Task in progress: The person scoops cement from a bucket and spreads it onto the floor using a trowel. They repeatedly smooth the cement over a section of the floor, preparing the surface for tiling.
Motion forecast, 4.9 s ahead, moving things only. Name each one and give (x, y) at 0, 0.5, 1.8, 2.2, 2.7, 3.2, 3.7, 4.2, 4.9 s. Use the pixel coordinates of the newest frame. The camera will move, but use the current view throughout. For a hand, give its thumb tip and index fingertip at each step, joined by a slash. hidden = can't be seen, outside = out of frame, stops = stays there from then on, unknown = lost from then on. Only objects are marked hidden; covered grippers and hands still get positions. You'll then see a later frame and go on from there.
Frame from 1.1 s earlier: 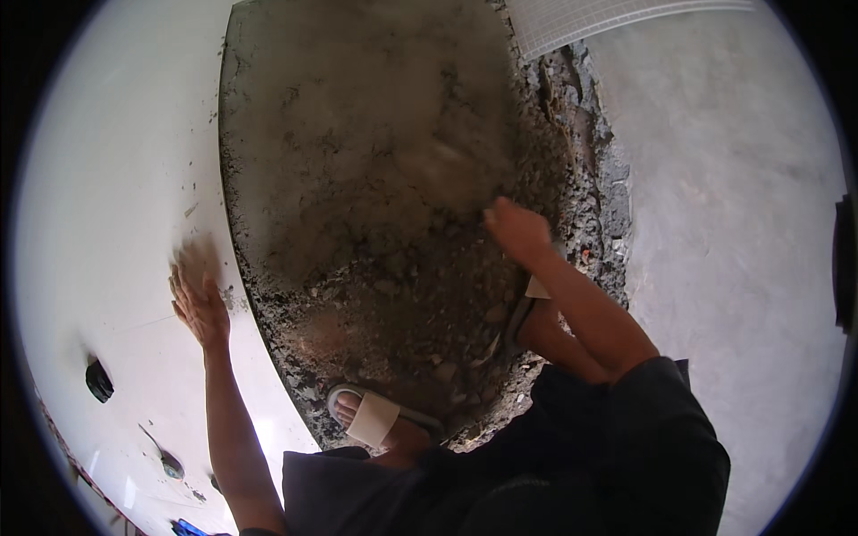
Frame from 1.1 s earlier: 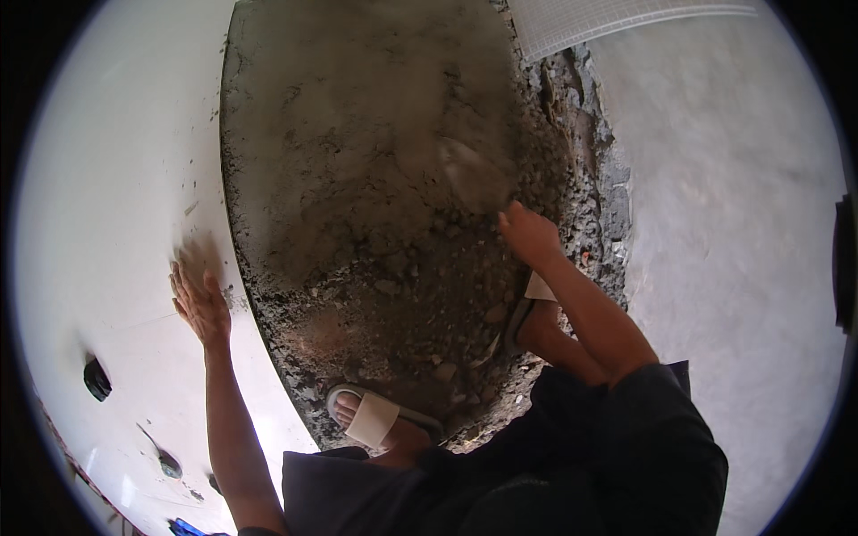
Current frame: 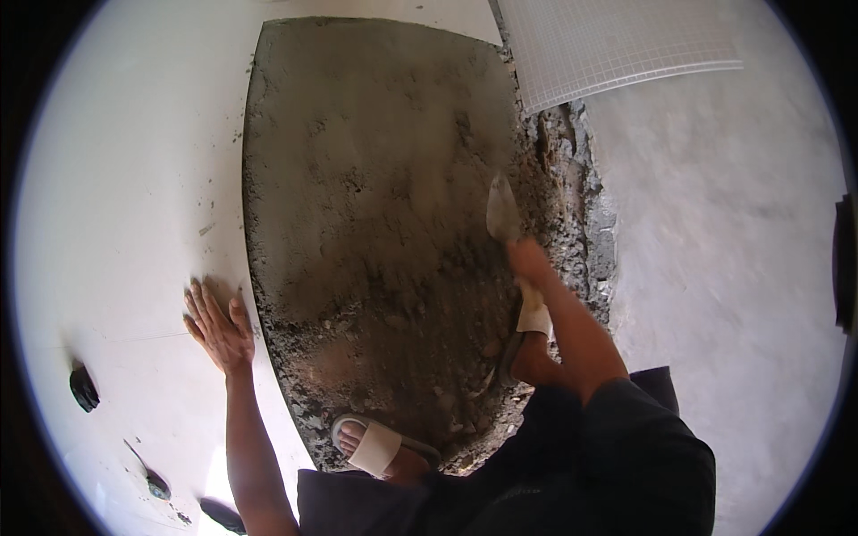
steel trowel with wooden handle: (505, 218) (506, 142) (508, 93) (398, 142) (465, 83) (363, 161) (412, 279) (395, 254) (500, 237)
left hand: (234, 298)/(200, 281) (233, 304)/(198, 288) (233, 309)/(195, 293) (234, 308)/(195, 291) (238, 306)/(199, 291) (241, 296)/(209, 279) (319, 309)/(287, 275) (222, 344)/(191, 335) (228, 329)/(193, 324)
right hand: (514, 249)/(521, 254) (526, 165)/(533, 168) (511, 105)/(515, 121) (434, 159)/(450, 161) (468, 92)/(475, 110) (389, 180)/(409, 180) (439, 317)/(448, 305) (423, 311)/(430, 304) (506, 272)/(514, 274)

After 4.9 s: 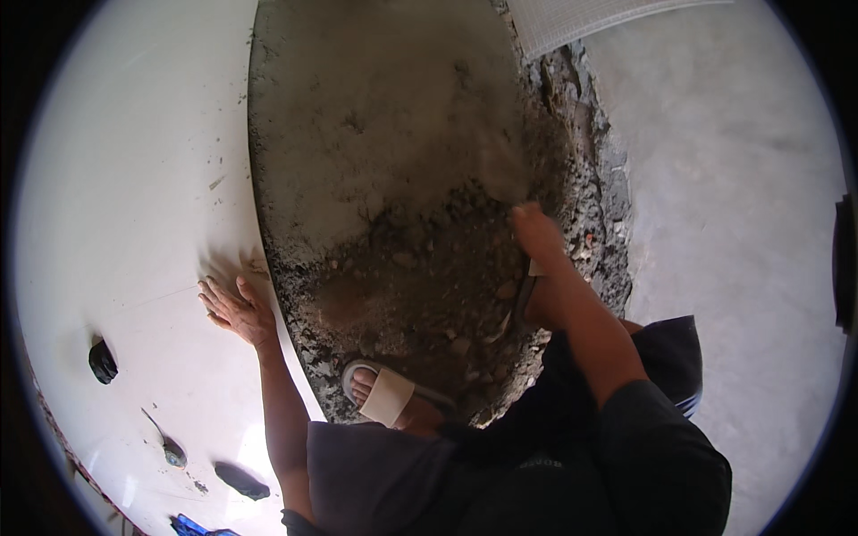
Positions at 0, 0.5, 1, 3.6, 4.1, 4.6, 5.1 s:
steel trowel with wooden handle: (507, 174) (536, 155) (371, 134) outside (299, 1) (314, 208) (391, 301)
right hand: (515, 208)/(525, 212) (533, 177)/(541, 183) (392, 158)/(405, 168) (384, 1)/outside (313, 19)/(324, 7) (376, 234)/(367, 209) (451, 302)/(444, 289)

